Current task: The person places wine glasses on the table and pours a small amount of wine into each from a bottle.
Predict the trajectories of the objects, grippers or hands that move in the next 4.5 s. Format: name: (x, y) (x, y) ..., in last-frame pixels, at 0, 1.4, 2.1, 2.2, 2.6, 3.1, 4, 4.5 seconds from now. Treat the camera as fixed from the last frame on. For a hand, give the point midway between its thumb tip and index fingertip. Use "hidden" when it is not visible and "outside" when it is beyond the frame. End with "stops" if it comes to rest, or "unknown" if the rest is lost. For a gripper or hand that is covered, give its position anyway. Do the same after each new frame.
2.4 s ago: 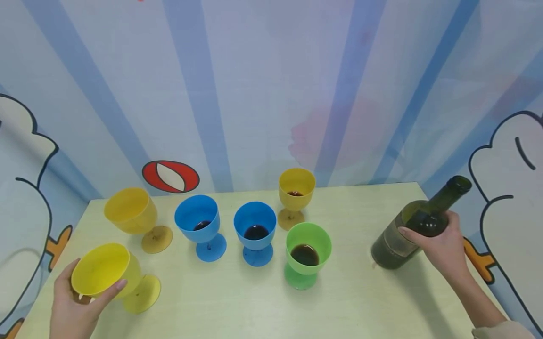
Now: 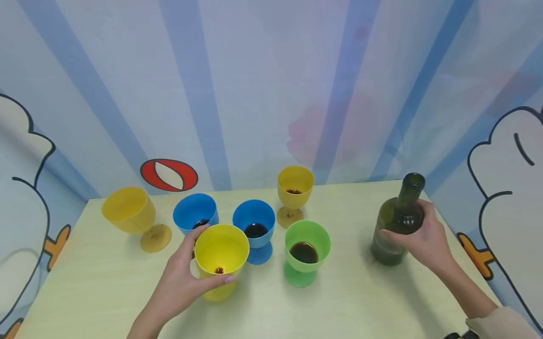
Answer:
bright yellow plastic goblet: (221, 260) (243, 259) (250, 260) stops
dark green wine bottle: (400, 223) (371, 217) stops
left hand: (225, 239) (250, 239) (258, 242) (258, 242) (258, 244) stops
right hand: (389, 211) (344, 217) (332, 219) (332, 216) (330, 216) stops

